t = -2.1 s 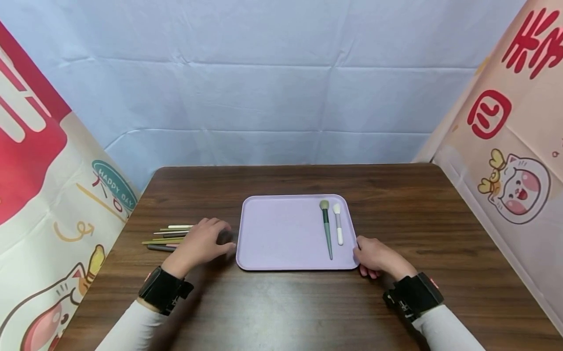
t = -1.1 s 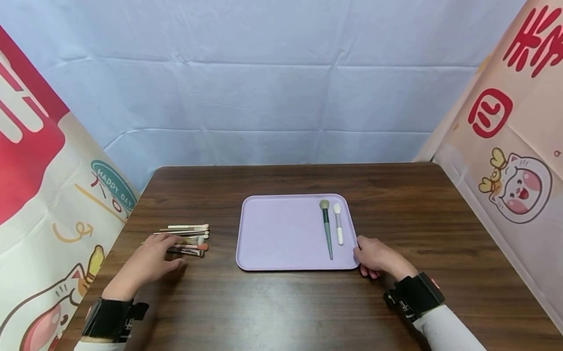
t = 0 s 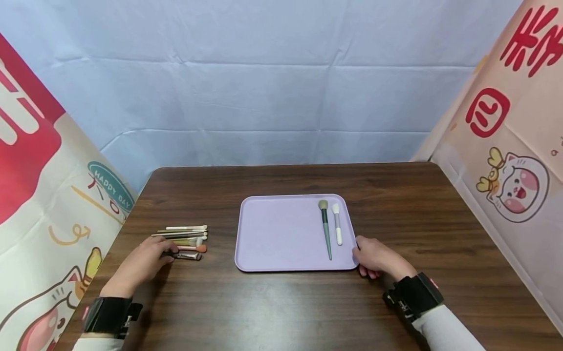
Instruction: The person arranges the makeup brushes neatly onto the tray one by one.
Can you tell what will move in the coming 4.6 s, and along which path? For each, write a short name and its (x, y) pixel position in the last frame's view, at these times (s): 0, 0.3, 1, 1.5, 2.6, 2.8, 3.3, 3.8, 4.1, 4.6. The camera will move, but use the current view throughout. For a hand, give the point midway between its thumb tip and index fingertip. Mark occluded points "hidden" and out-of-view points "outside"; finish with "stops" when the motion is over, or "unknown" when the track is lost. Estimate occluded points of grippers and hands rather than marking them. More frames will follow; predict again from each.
black makeup brush with silver ferrule: (173, 253) (177, 257) (199, 242) (215, 235) (249, 231) (254, 231) (272, 228) (285, 228) (292, 227) (304, 228)
left hand: (182, 256) (186, 257) (207, 245) (223, 237) (258, 231) (264, 229) (278, 227) (291, 225) (297, 229) (308, 230)

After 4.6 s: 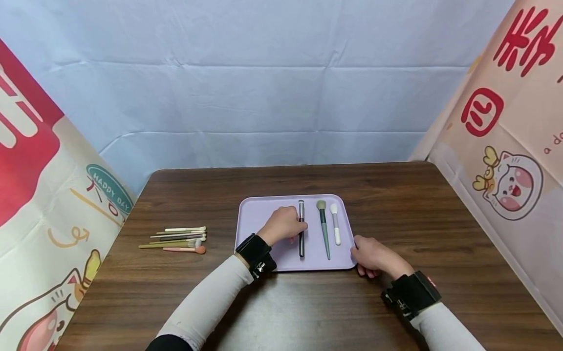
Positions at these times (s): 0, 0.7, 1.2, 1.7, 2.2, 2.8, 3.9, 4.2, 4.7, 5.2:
black makeup brush with silver ferrule: (302, 228) (309, 229) (312, 230) (312, 231) stops
left hand: (306, 230) (315, 230) (317, 231) (316, 233) (318, 233) (318, 231) (278, 226) (258, 229) (225, 235) (206, 244)

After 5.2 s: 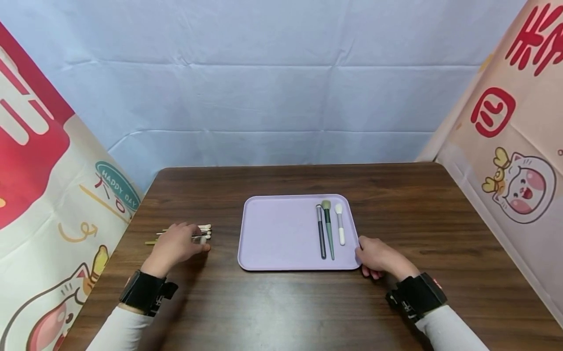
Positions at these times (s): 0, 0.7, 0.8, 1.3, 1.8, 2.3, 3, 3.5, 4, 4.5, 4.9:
pink makeup brush with orange bristles: hidden (190, 247) (190, 247) (188, 249) (190, 252) (198, 242) (216, 234) (231, 229) (245, 224) (261, 223) (268, 222)
left hand: (211, 242) (198, 251) (197, 252) (194, 252) (195, 254) (203, 245) (221, 237) (237, 232) (250, 228) (266, 226) (275, 224)

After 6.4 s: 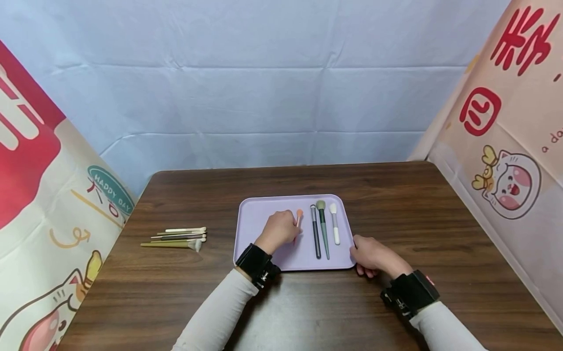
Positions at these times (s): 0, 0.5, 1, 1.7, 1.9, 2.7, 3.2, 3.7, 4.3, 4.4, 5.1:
left hand: (305, 233) (308, 233) (311, 237) (313, 237) (313, 237) (309, 227) (296, 222) (276, 223) (241, 229) (237, 230) (207, 236)

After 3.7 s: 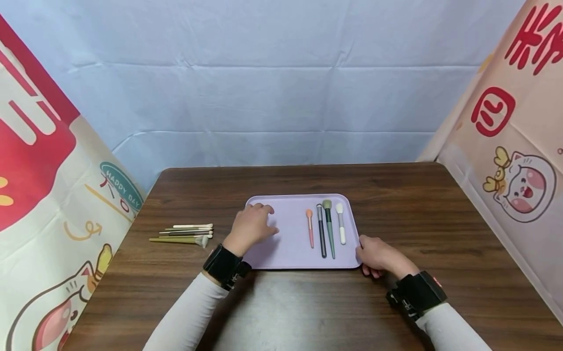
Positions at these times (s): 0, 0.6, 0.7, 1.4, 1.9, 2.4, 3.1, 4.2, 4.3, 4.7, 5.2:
olive-green makeup brush with pale bristles: (179, 240) (179, 240) (179, 240) (179, 240) (179, 240) (179, 240) (180, 242) (203, 236) (206, 235) (215, 231) (226, 228)
left hand: (282, 222) (247, 227) (243, 228) (214, 233) (193, 241) (189, 245) (191, 244) (213, 237) (216, 236) (225, 234) (237, 228)

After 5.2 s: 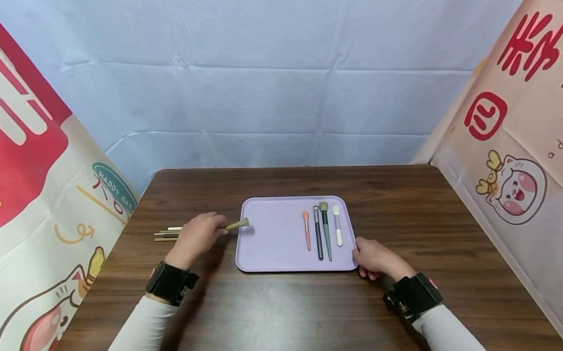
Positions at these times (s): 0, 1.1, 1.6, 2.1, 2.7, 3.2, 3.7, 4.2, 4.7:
olive-green makeup brush with pale bristles: (223, 230) (252, 227) (263, 227) (274, 229) (285, 229) (291, 231) stops
left hand: (234, 230) (262, 226) (273, 225) (283, 225) (294, 224) (300, 226) stops

